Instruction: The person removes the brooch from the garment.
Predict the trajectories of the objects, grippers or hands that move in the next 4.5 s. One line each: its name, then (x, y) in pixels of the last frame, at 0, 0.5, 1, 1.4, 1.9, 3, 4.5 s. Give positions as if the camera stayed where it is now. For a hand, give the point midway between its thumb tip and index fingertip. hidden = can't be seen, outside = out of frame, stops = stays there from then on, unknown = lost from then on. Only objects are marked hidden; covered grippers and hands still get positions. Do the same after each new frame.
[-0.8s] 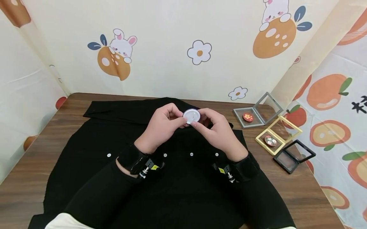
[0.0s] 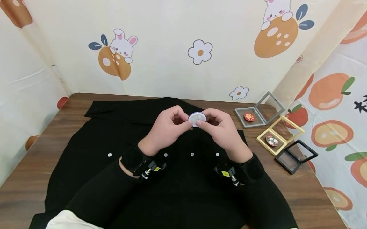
round purple brooch with white back: (197, 119) (197, 119) (195, 119) (195, 120) (197, 127) (208, 139) (290, 156)
left hand: (191, 123) (190, 124) (189, 122) (189, 123) (191, 127) (198, 139) (183, 143)
right hand: (197, 121) (197, 120) (196, 120) (195, 123) (201, 124) (207, 141) (290, 160)

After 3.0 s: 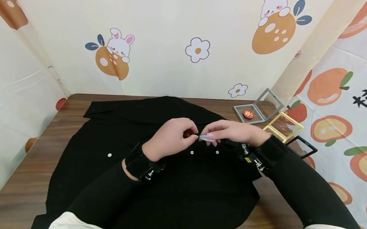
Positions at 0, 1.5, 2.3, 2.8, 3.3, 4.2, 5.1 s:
round purple brooch with white back: (207, 137) (290, 152) (289, 156) (289, 156) (288, 154) (287, 152) (286, 152)
left hand: (197, 138) (182, 142) (182, 143) unknown
right hand: (206, 139) (290, 156) (290, 158) (290, 157) (289, 156) (286, 152) (286, 153)

